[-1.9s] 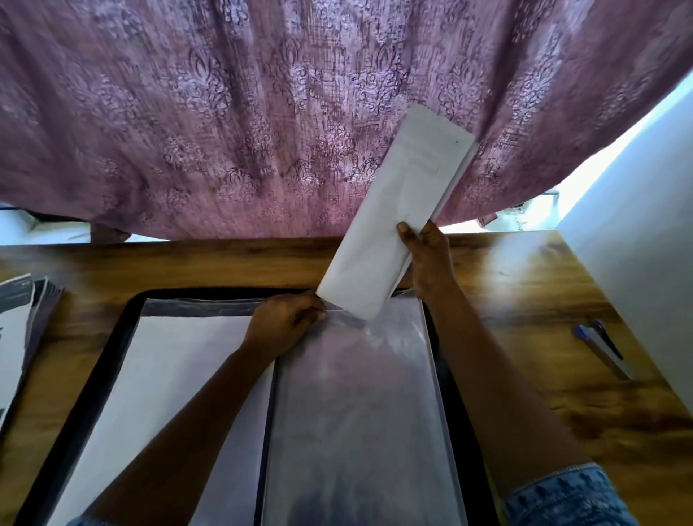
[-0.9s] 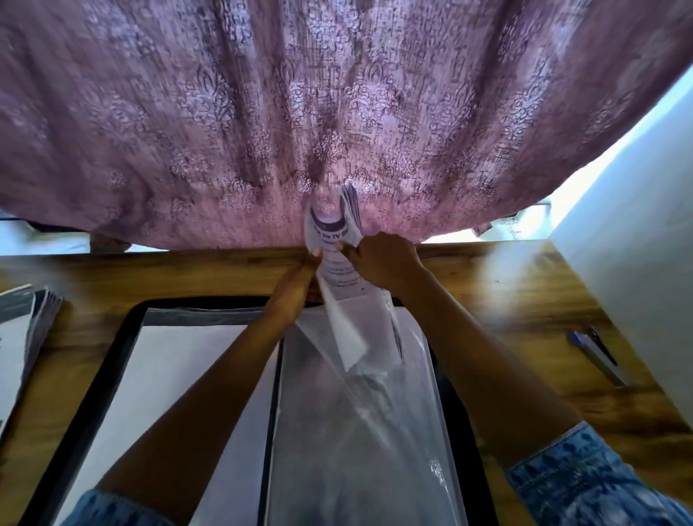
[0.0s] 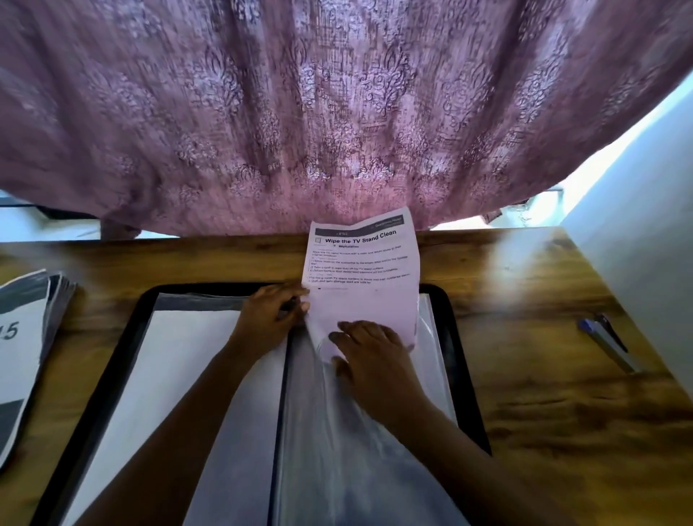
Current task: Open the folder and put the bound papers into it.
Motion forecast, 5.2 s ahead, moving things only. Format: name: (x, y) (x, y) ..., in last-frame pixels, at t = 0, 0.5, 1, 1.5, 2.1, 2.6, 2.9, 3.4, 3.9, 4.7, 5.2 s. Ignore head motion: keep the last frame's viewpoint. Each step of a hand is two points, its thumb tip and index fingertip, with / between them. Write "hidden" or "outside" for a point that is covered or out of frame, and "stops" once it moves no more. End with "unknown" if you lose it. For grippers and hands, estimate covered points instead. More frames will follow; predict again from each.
stapled papers titled Wipe the TV Stand Clean: (362, 284) (358, 291) (358, 290) (359, 288) (361, 299) (362, 382) (362, 419) (371, 421) (369, 419) (204, 429) (145, 401)
clear plastic folder sleeve: (368, 412) (368, 412) (368, 412) (368, 412) (368, 412) (368, 412) (368, 412) (368, 412) (368, 404) (199, 422) (138, 399)
left hand: (307, 300)/(306, 289) (296, 305)/(301, 284) (303, 305)/(307, 284) (304, 306)/(304, 285) (296, 301)/(296, 275) (294, 301)/(295, 275) (292, 301)/(295, 274) (295, 302)/(298, 277) (315, 340)/(315, 333) (130, 426)/(125, 434) (71, 430)/(51, 419)
right hand: (339, 360)/(337, 347) (290, 380)/(295, 338) (383, 329)/(419, 298) (397, 330)/(439, 307) (336, 232)/(337, 225) (340, 286)/(337, 281) (339, 317)/(338, 312) (381, 297)/(406, 302) (422, 366)/(412, 382) (235, 457)/(218, 417) (182, 441)/(182, 414)

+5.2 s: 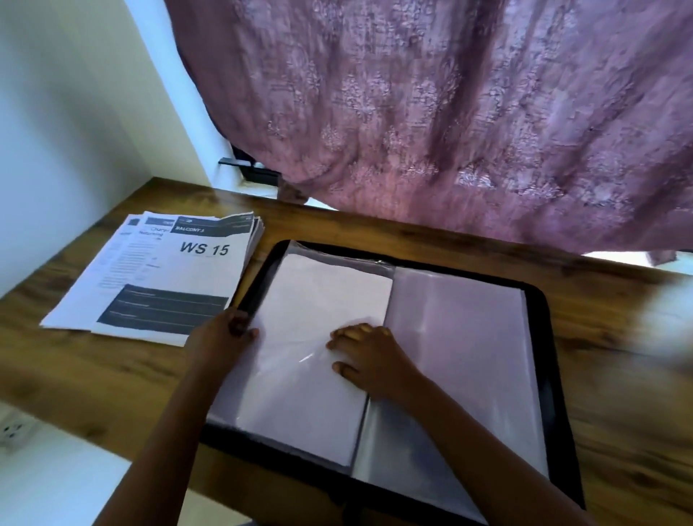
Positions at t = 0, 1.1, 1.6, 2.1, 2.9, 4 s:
stapled papers titled Bed Linen Organization: (87, 280) (81, 260) (21, 216) (16, 149) (391, 278) (511, 305)
clear plastic folder sleeve: (457, 380) (457, 380) (457, 380) (457, 380) (457, 380) (442, 389)
left hand: (256, 329)/(244, 316) (110, 252)/(108, 261) outside outside (384, 268)/(395, 262) (430, 276)/(417, 280)
right hand: (335, 362)/(329, 345) (165, 279)/(188, 271) (130, 273)/(158, 256) (142, 207)/(156, 188) (426, 259)/(413, 270) (509, 298)/(509, 290)

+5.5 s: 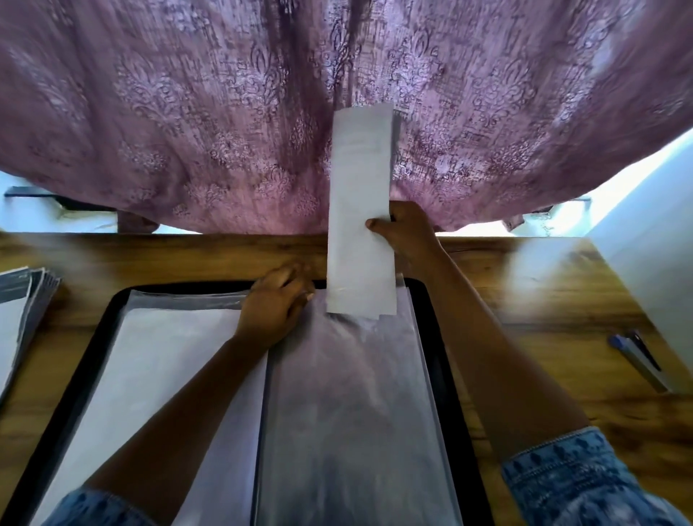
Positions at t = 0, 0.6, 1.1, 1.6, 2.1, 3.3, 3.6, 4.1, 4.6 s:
stapled papers titled Bed Linen Organization: (362, 212) (345, 280) (349, 277) (347, 288) (346, 286) (336, 296) (345, 296) stops
left hand: (308, 292)/(306, 289) (308, 282)/(311, 277) (310, 278)/(311, 248) (291, 273)/(293, 266) (277, 286)/(288, 276) (263, 308)/(262, 294) (299, 343)/(300, 300) (294, 335)/(294, 297) (290, 331)/(286, 294)
right hand: (368, 223)/(367, 213) (324, 251)/(346, 246) (399, 270)/(378, 264) (377, 275)/(364, 265) (299, 271)/(303, 310) (298, 399)/(286, 370) (356, 373)/(371, 318) (379, 343)/(410, 312) (363, 301)/(392, 274)

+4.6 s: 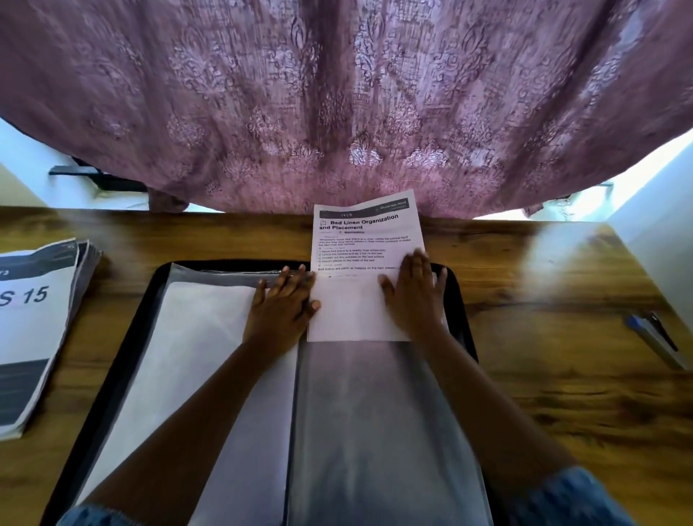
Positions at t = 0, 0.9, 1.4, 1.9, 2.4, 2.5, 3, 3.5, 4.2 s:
stapled papers titled Bed Linen Organization: (366, 270) (369, 328) (363, 406) (378, 392) (376, 388) (375, 386) (379, 388) (375, 383) (373, 385)
left hand: (316, 301)/(310, 270) (313, 295)/(309, 267) (309, 295)/(308, 269) (307, 294)/(308, 269) (313, 306)/(311, 299) (313, 306)/(310, 299) (419, 480)/(426, 421) (302, 317)/(299, 293) (300, 315)/(297, 286)
right hand: (384, 277)/(412, 253) (352, 243)/(350, 241) (353, 301)/(351, 300) (403, 280)/(407, 278) (437, 398)/(428, 380) (441, 401)/(429, 382) (445, 377)/(447, 379) (419, 295)/(416, 280) (358, 289)/(357, 272)

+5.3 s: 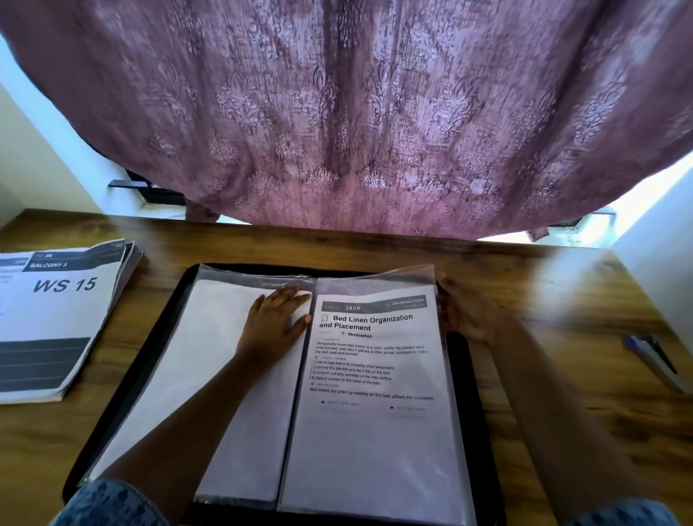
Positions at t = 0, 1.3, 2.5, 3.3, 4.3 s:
stapled papers titled Bed Linen Organization: (374, 396) (222, 387) (219, 363) stops
stapled papers titled Charging Small Items: hidden outside outside outside (309, 309)
clear plastic folder sleeve: (376, 390) (214, 386) (219, 359) stops
left hand: (307, 314)/(306, 293) (149, 350)/(142, 342) outside outside (309, 321)/(312, 287)
right hand: (434, 271)/(425, 289) (247, 390)/(253, 368) (53, 340)/(84, 316) (8, 285)/(38, 292) (328, 290)/(325, 292)

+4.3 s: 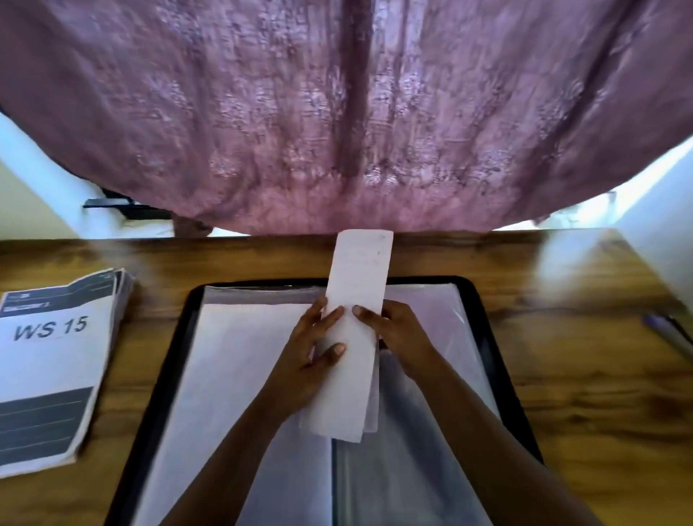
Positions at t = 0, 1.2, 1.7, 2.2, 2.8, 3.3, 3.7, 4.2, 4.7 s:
stapled papers titled Charging Small Items: (352, 334) (442, 322) (446, 235) (402, 201) (406, 235) (399, 262) (398, 268) (400, 268) (388, 281)
left hand: (347, 344)/(342, 305) (371, 303)/(363, 295) (359, 299)/(372, 288) (362, 307)/(370, 299) (360, 302)/(363, 297) (361, 233)/(358, 228) (349, 285)/(339, 256) (319, 310)/(320, 300) (318, 306)/(319, 297)
right hand: (357, 305)/(354, 308) (439, 299)/(433, 297) (455, 221)/(448, 218) (397, 216)/(401, 207) (410, 240)/(404, 231) (385, 210)/(399, 242) (447, 261)/(427, 258) (410, 282)/(397, 263) (339, 271)/(366, 333)

